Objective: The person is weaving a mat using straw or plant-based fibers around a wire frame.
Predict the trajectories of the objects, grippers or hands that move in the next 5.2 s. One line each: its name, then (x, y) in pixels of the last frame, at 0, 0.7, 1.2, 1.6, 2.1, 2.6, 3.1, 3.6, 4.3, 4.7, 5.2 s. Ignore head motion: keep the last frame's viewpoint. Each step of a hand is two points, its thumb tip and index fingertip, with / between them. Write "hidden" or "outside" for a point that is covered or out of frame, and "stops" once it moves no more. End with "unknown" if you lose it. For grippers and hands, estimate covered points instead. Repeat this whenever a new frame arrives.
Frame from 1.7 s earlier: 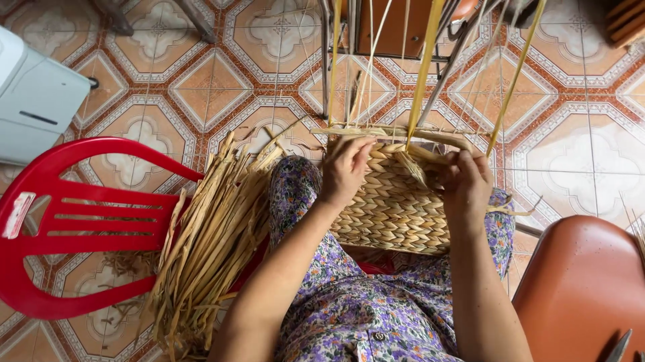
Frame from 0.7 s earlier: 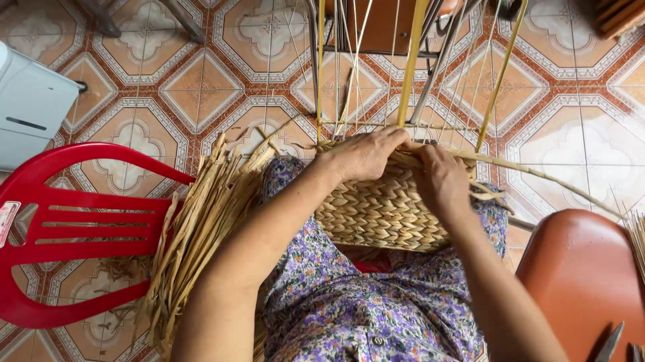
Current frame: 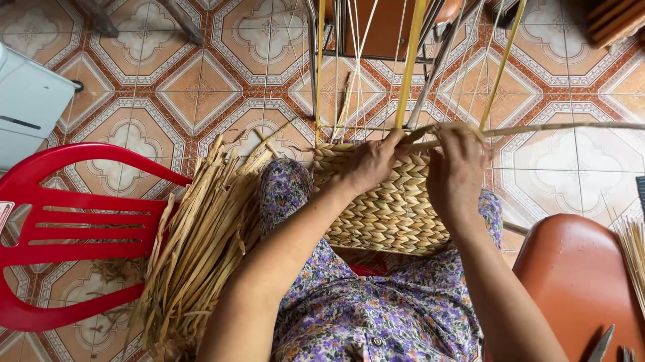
bunch of straw weaving strands: (474, 136) (476, 139) (471, 139) (441, 160) (429, 178) (423, 166) (454, 163) (442, 170) (475, 161) (461, 149) (459, 166)
left hand: (397, 148)/(400, 141) (386, 150)/(401, 130) (401, 145)/(402, 136) (401, 149)/(410, 144) (414, 145)/(411, 145) (404, 140)/(406, 144) (410, 142)/(407, 152) (409, 145)/(412, 140) (416, 156)/(419, 153) (406, 144)/(408, 140) (415, 148)/(421, 145)
right hand: (433, 153)/(431, 137) (424, 127)/(423, 122) (514, 147)/(504, 155) (441, 157)/(454, 135) (419, 160)/(430, 152) (411, 172)/(425, 153) (426, 153)/(426, 152) (455, 174)/(453, 172) (449, 152)/(448, 148) (439, 138)/(436, 136) (456, 157)/(463, 153)

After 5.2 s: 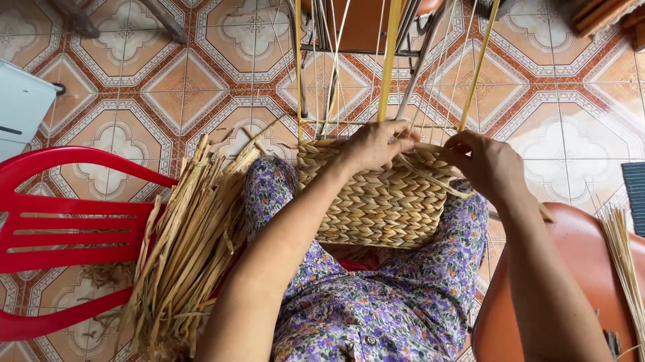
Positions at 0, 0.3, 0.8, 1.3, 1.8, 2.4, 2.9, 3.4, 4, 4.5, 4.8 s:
bunch of straw weaving strands: (448, 161) (453, 158) (463, 147) (462, 146) (463, 146) (455, 150) (440, 161) (449, 160) (436, 172) (442, 137) (444, 147)
left hand: (404, 144)/(411, 141) (393, 133)/(395, 129) (408, 131)/(403, 128) (413, 150)/(409, 152) (404, 148)/(406, 134) (413, 142)/(412, 144) (421, 147)/(417, 150) (423, 141)/(417, 147) (420, 137)/(417, 136) (425, 144)/(421, 144) (415, 142)/(417, 137)
right hand: (445, 153)/(452, 148) (431, 159)/(447, 154) (403, 162)/(414, 150) (459, 152)/(455, 135) (426, 146)/(427, 139) (476, 152)/(460, 152) (423, 154)/(432, 135) (499, 163)/(491, 165) (434, 178)/(438, 173) (445, 134)/(445, 130) (433, 140)/(427, 138)

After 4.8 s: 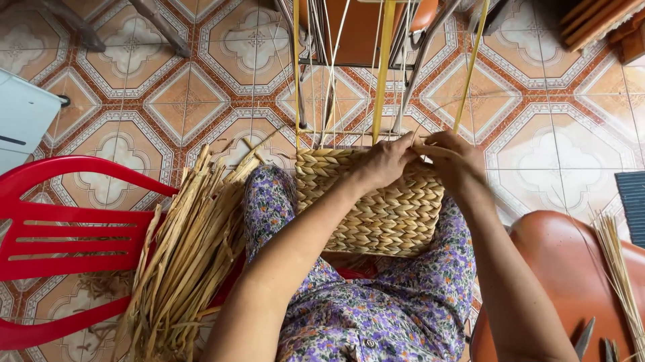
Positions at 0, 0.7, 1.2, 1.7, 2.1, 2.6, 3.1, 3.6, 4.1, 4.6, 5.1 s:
bunch of straw weaving strands: (441, 153) (450, 167) (456, 165) (473, 144) (463, 145) (452, 177) (457, 177) (452, 150) (451, 166) (455, 167) (487, 158)
left hand: (414, 148)/(415, 144) (423, 141)/(423, 143) (429, 160)/(439, 154) (429, 154)/(427, 153) (435, 149)/(435, 148) (440, 151)/(447, 153) (432, 157)/(437, 128) (449, 173)/(439, 164) (446, 151)/(443, 148) (418, 142)/(421, 135) (465, 163)/(462, 148)
right hand: (431, 146)/(425, 144) (460, 166)/(471, 166) (475, 168)/(474, 160) (446, 157)/(443, 147) (497, 152)/(483, 152) (459, 170)/(465, 165) (461, 200)/(464, 194) (454, 160)/(450, 151) (454, 149)/(444, 145) (496, 143)/(485, 127) (569, 138)/(564, 145)

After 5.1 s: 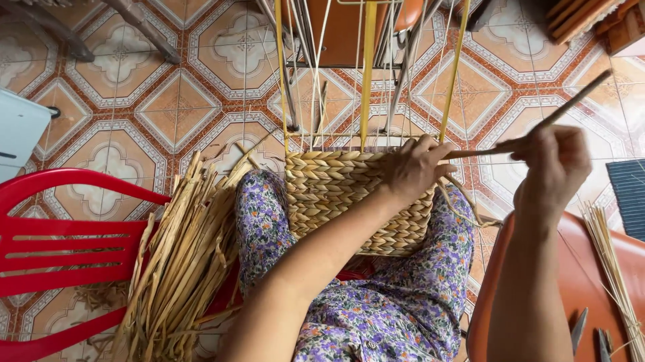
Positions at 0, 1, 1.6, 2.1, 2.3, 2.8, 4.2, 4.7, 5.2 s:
bunch of straw weaving strands: (474, 156) (444, 149) (451, 154) (443, 157) (437, 158) (418, 164) (417, 152) (417, 145) (418, 161)
left hand: (452, 161)/(449, 146) (430, 149)/(436, 137) (430, 138)/(422, 139) (420, 178)/(423, 172) (393, 207)/(405, 192) (393, 160)/(393, 161) (405, 169)/(406, 167) (399, 137)/(407, 134) (413, 172)/(413, 158)
right hand: (551, 134)/(546, 141) (439, 156)/(441, 152) (438, 165)/(429, 156) (434, 164)/(434, 154) (443, 160)/(442, 147) (429, 148)/(432, 141) (443, 143)/(436, 139) (421, 149)/(425, 145) (414, 149)/(411, 144)

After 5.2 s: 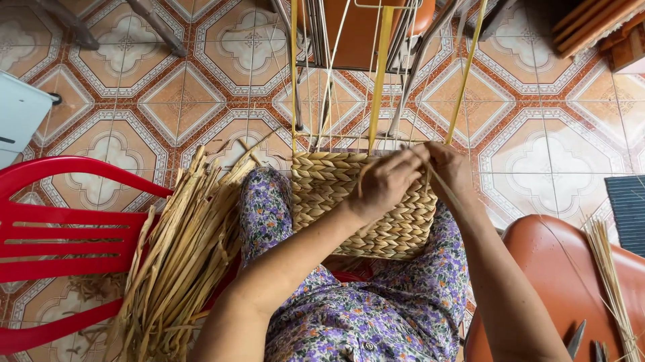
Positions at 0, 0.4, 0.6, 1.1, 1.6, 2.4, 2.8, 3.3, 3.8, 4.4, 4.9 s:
bunch of straw weaving strands: (425, 166) (402, 176) (393, 181) (408, 185) (405, 185) (411, 195) (414, 190) (406, 188) (401, 156) (417, 148) (407, 159)
long dried straw strand: hidden hidden hidden hidden (169, 248) (316, 208) (326, 185) (318, 183) (338, 163) hidden hidden
left hand: (420, 176)/(421, 163) (384, 169)/(376, 156) (363, 180)/(355, 179) (177, 183)/(180, 182) (192, 197)/(189, 199) (433, 173)/(430, 166) (427, 160)/(422, 159) (415, 158)/(411, 161) (398, 145)/(392, 147) (416, 153)/(415, 153) (401, 168)/(400, 154)
right hand: (421, 154)/(419, 148) (425, 151)/(429, 149) (426, 150)/(430, 150) (431, 149)/(436, 151) (430, 149)/(434, 151) (439, 161)/(443, 157) (439, 172)/(443, 171) (429, 143)/(430, 141) (409, 155)/(410, 144) (422, 145)/(419, 142) (416, 144)/(418, 142)

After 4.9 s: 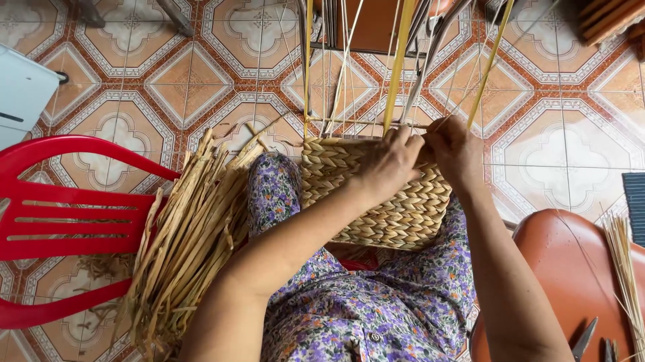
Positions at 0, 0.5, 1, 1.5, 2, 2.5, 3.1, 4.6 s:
bunch of straw weaving strands: (421, 149) (405, 141) (412, 148) (394, 160) (409, 148) (392, 141) (397, 124) (391, 140)
long dried straw strand: hidden (294, 132) (464, 61) (311, 169) (314, 185) (316, 148) hidden (284, 179)
left hand: (415, 159)/(414, 143) (401, 131)/(396, 134) (418, 126)/(419, 123) (385, 133)/(384, 130) (399, 142)/(403, 138) (390, 129)/(385, 129) (388, 160)/(389, 157) (366, 154)/(369, 155)
right hand: (432, 133)/(434, 132) (417, 144)/(415, 132) (428, 134)/(427, 130) (418, 138)/(419, 133) (429, 130)/(425, 122) (400, 141)/(401, 128) (407, 132)/(413, 133) (414, 131)/(408, 126)

